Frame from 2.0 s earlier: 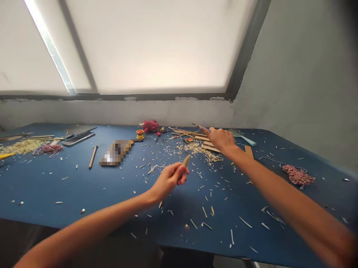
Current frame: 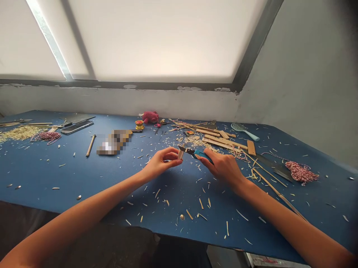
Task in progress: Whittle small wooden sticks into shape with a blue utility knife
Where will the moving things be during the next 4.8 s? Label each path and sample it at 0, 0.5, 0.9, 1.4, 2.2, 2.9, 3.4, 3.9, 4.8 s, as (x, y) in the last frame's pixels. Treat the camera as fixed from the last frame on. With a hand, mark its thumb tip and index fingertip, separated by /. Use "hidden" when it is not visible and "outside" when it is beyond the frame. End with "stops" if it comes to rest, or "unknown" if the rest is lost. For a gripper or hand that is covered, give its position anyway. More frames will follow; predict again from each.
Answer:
blue utility knife: (196, 154) (194, 159) (195, 157) (191, 158) (190, 160) (192, 158) (206, 143) (192, 159) (192, 153)
small pointed wooden stick: (181, 154) (178, 153) (174, 151) (179, 152) (177, 152) (181, 154) (176, 151) (177, 153) (179, 150)
left hand: (183, 162)/(184, 157) (178, 157)/(179, 155) (179, 156)/(181, 157) (183, 162)/(184, 162) (182, 162)/(186, 162) (182, 164)/(185, 166) (180, 160)/(183, 163) (181, 164)/(185, 162) (179, 153)/(181, 159)
right hand: (199, 158)/(205, 158) (197, 163)/(204, 163) (197, 160)/(204, 161) (194, 163)/(201, 162) (193, 166)/(199, 164) (196, 163)/(205, 158) (209, 150)/(215, 148) (195, 166)/(204, 163) (194, 159)/(203, 155)

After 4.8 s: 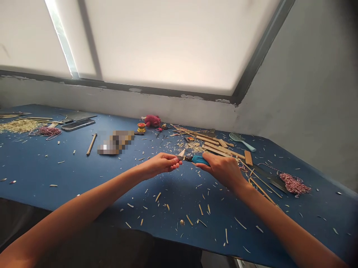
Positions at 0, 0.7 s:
blue utility knife: (194, 159) (204, 151)
small pointed wooden stick: (182, 155) (172, 152)
left hand: (182, 158)/(184, 164) (174, 156)/(177, 162)
right hand: (196, 165)/(204, 161) (207, 157)/(214, 157)

